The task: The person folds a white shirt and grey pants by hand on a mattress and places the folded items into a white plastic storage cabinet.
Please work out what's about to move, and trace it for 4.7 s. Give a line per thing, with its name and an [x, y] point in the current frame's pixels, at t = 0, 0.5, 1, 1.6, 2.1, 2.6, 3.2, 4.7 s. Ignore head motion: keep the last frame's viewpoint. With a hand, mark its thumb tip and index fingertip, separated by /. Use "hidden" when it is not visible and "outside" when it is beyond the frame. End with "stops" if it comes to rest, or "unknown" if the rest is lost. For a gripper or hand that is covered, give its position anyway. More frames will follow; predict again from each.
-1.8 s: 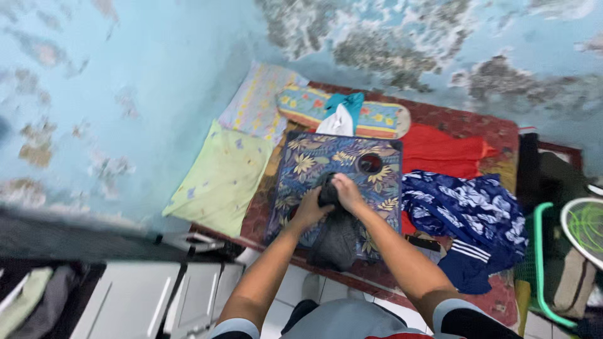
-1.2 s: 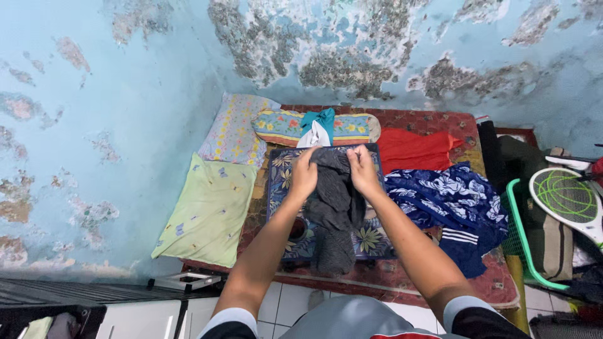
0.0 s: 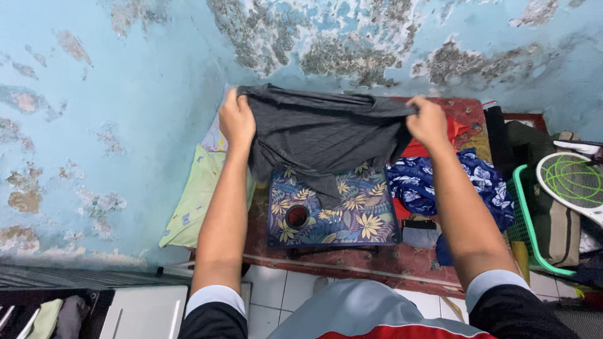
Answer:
dark grey garment: [322, 132] [305, 137] [292, 140] [327, 180] [307, 187] [306, 185] [313, 189] [319, 168]
left hand: [243, 95]/[240, 90] [272, 92]/[295, 94] [231, 88]/[254, 81] [314, 168]/[310, 167] [315, 175]/[315, 177] [330, 182]/[321, 176] [315, 169]/[317, 174] [299, 136]/[308, 138]
right hand: [414, 113]/[409, 104] [325, 167]/[332, 140] [319, 178]/[320, 163] [325, 160]/[320, 153] [315, 168]/[325, 148] [325, 157]/[324, 153] [319, 164]/[319, 160] [356, 126]/[367, 120]

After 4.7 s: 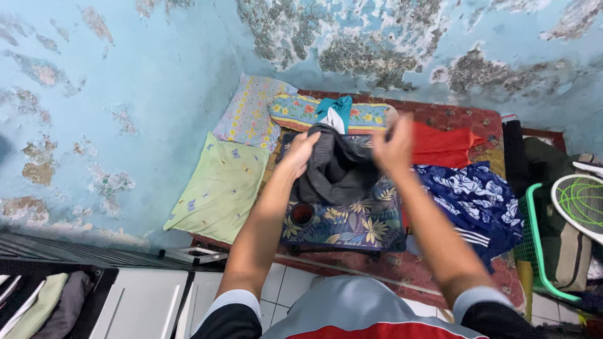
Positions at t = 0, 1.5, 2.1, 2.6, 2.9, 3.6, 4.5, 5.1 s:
dark grey garment: [334, 168] [353, 171] [324, 174] [323, 173] [348, 169] [306, 162] [320, 181] [308, 179]
left hand: [317, 133]/[326, 136] [339, 148]/[337, 148] [330, 117]/[330, 119] [308, 138]/[300, 132] [325, 152]/[323, 154] [292, 99]/[294, 103] [329, 156]/[319, 158] [293, 129]/[312, 133]
right hand: [378, 129]/[390, 124] [360, 121]/[355, 122] [332, 167]/[340, 157] [336, 116]/[329, 119] [360, 100]/[356, 104] [344, 155]/[342, 152] [353, 108]/[347, 113] [330, 132]/[323, 135]

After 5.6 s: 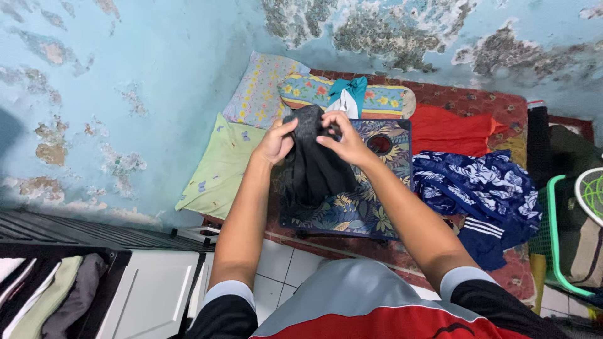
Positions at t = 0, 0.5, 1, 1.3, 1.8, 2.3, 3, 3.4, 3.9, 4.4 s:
dark grey garment: [313, 162] [312, 170] [315, 172] [336, 150] [326, 177] [341, 168] [322, 168] [311, 168] [316, 169] [320, 166]
left hand: [294, 120]/[305, 118] [304, 134]/[317, 130] [297, 141]/[309, 140] [292, 140]/[306, 142] [334, 144]/[333, 142] [334, 160]/[332, 164] [306, 116]/[337, 121] [289, 118]/[316, 122] [290, 116]/[311, 121] [313, 125]/[302, 120]
right hand: [320, 139]/[326, 128] [314, 157]/[314, 157] [321, 163]/[316, 163] [408, 91]/[417, 85] [336, 146]/[340, 146] [385, 88]/[384, 89] [315, 147]/[309, 146] [313, 163]/[310, 162] [329, 151]/[329, 149] [340, 108]/[332, 79]

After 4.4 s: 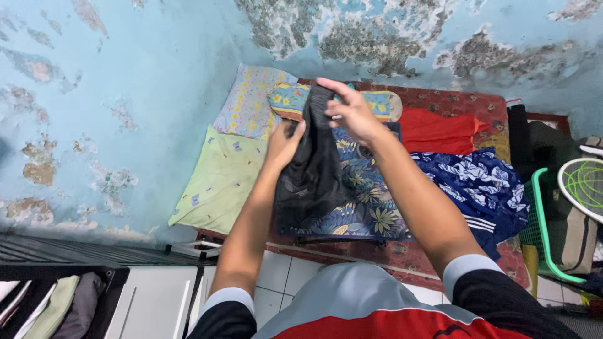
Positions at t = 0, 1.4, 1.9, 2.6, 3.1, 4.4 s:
dark grey garment: [313, 169] [308, 175] [311, 166] [351, 147] [325, 170] [327, 171]
left hand: [304, 130]/[293, 126] [282, 96]/[290, 107] [299, 113]/[290, 95] [319, 145]/[318, 144] [329, 103]/[322, 112] [323, 139]/[311, 122]
right hand: [330, 111]/[321, 84] [311, 137]/[318, 121] [323, 125]/[329, 126] [417, 77]/[417, 76] [328, 158]/[335, 153] [334, 109]/[325, 116]

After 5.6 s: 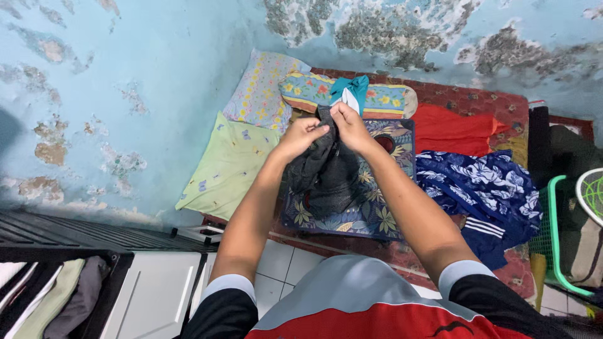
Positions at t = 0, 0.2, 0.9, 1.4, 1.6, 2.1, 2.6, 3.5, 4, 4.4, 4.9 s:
dark grey garment: [325, 168] [322, 166] [324, 148] [321, 152] [308, 149] [320, 149] [345, 154] [365, 151] [368, 141] [334, 181] [354, 196]
left hand: [327, 129]/[325, 132] [320, 109]/[322, 115] [261, 90]/[264, 91] [294, 86]/[298, 89] [299, 82]/[301, 87] [248, 87]/[253, 92] [236, 95]/[239, 102] [278, 140]/[275, 143] [264, 133]/[266, 136] [274, 151]/[268, 154] [290, 222]/[290, 200]
right hand: [332, 110]/[332, 117] [322, 138]/[329, 121] [374, 132]/[371, 129] [351, 137]/[358, 124] [321, 157]/[328, 148] [365, 131]/[368, 135] [439, 137]/[435, 132] [461, 134]/[457, 131] [464, 106]/[497, 106] [413, 150]/[398, 151] [426, 213]/[428, 204]

